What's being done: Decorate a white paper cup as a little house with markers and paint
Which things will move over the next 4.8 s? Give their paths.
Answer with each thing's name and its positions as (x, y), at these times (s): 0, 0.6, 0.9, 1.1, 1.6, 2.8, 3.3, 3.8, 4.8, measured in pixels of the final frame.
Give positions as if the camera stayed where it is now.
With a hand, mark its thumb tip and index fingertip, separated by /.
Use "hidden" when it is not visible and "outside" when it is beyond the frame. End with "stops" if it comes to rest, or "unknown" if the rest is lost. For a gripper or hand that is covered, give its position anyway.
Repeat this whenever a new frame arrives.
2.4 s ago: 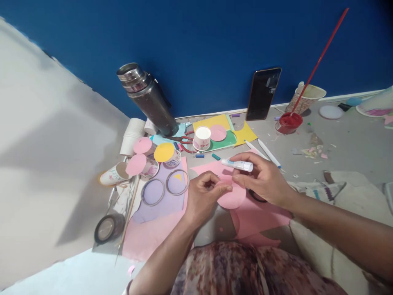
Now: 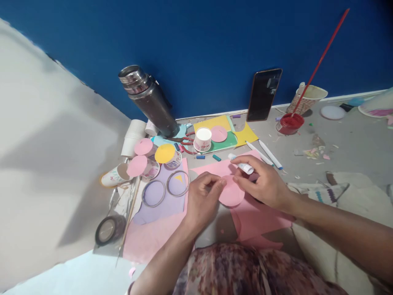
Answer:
pink paper circle: (231, 192) (225, 180) (229, 173) (232, 167) (222, 172) (226, 172) (226, 172) (226, 171) (229, 178)
white glue stick: (241, 164) (240, 167) (244, 161) (251, 154) (250, 151) (243, 158) (243, 158) (243, 158) (239, 164)
left hand: (224, 180)/(225, 187) (220, 181)/(224, 178) (223, 180)/(214, 167) (212, 168)/(215, 176) (224, 176)/(224, 180) (233, 180)/(229, 188) (233, 180)/(230, 188) (222, 173)/(224, 185) (231, 182)/(232, 178)
right hand: (236, 176)/(231, 164) (235, 177)/(228, 171) (241, 170)/(232, 165) (247, 164)/(238, 159) (243, 159)/(241, 151) (234, 169)/(238, 156) (233, 168)/(238, 155) (235, 166)/(238, 154) (231, 178)/(232, 162)

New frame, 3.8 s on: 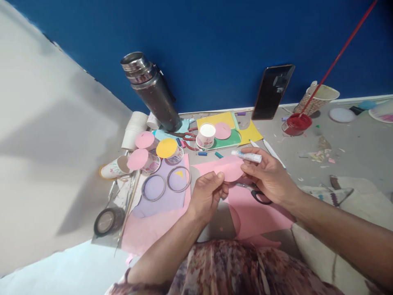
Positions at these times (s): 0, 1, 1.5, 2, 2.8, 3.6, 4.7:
pink paper circle: (229, 169) (232, 177) (236, 173) (235, 173) (232, 174) (231, 172) (225, 173)
left hand: (226, 171)/(226, 184) (235, 180)/(236, 176) (219, 168)/(231, 174) (227, 175)/(229, 180) (223, 172)/(224, 174) (223, 173)/(222, 180) (216, 167)/(217, 173)
right hand: (240, 164)/(242, 152) (235, 177)/(236, 160) (242, 168)/(241, 155) (243, 168)/(241, 155) (239, 171)/(238, 158) (242, 162)/(239, 156) (250, 162)/(241, 158)

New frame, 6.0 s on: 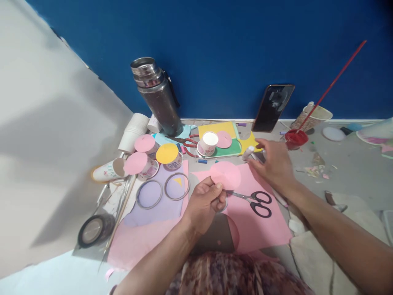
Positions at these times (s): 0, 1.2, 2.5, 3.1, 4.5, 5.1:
pink paper circle: (226, 176) (224, 189) (217, 189) (226, 196) (225, 187) (224, 183)
white glue stick: (249, 153) (250, 155) (231, 181) (231, 184) (238, 183) (242, 174)
left hand: (228, 183)/(224, 186) (209, 168)/(230, 175) (203, 168)/(221, 169) (231, 187)/(229, 175) (217, 179)/(218, 199) (223, 182)/(217, 178)
right hand: (249, 157)/(250, 148) (233, 204)/(235, 199) (229, 186)/(225, 177) (227, 188)/(224, 180) (230, 183)/(227, 182) (240, 172)/(237, 178)

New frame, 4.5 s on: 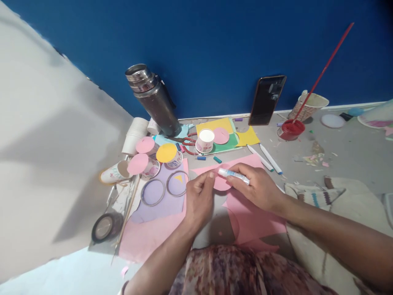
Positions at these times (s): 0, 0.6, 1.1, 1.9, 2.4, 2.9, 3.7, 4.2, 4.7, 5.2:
white glue stick: (234, 175) (237, 166) (237, 177) (231, 179) (230, 177) (233, 175) (225, 182) (234, 179) (232, 181) (234, 177)
left hand: (214, 173)/(215, 192) (219, 175)/(215, 173) (208, 165)/(218, 167) (214, 169)/(224, 166) (217, 176)/(219, 166) (217, 175)/(219, 165) (221, 174)/(214, 181) (215, 178)/(211, 185) (220, 179)/(219, 172) (219, 180)/(218, 170)
right hand: (226, 176)/(224, 176) (234, 164)/(233, 171) (229, 176)/(228, 172) (227, 180)/(225, 175) (227, 179)/(226, 174) (226, 177)/(230, 170) (226, 184)/(221, 180) (227, 179)/(225, 175) (227, 182)/(226, 178) (227, 176)/(234, 178)

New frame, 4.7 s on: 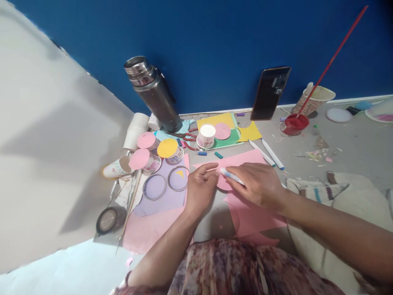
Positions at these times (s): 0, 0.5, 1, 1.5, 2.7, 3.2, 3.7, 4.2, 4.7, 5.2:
right hand: (227, 176)/(226, 172) (227, 171)/(234, 173) (229, 170)/(231, 169) (228, 176)/(224, 172) (228, 174)/(224, 170) (228, 176)/(225, 171) (224, 175)/(224, 169) (228, 173)/(228, 171) (226, 178)/(225, 172) (226, 177)/(225, 172)

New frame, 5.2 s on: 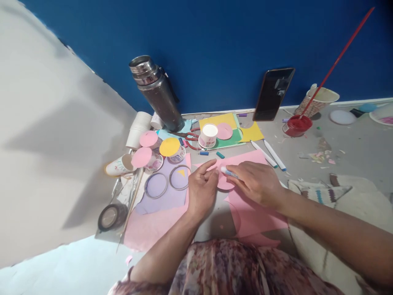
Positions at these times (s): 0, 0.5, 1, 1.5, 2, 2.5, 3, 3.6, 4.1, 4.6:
white glue stick: (230, 172) (227, 171) (246, 161) (235, 171) (233, 172) (235, 170) (240, 162) (246, 149) (245, 148) (250, 147)
left hand: (219, 171)/(217, 162) (219, 171)/(218, 162) (214, 167)/(213, 160) (220, 170)/(217, 160) (228, 172)/(221, 165) (222, 176)/(221, 165) (217, 173)/(216, 162) (219, 174)/(219, 165) (216, 169)/(212, 156) (217, 141)/(203, 122)
right hand: (227, 177)/(226, 172) (233, 176)/(224, 172) (242, 159)/(237, 157) (229, 172)/(230, 171) (227, 176)/(227, 173) (227, 172)/(228, 171) (241, 150)/(250, 170) (246, 152)/(241, 146) (246, 151)/(241, 146) (246, 148)/(247, 146)

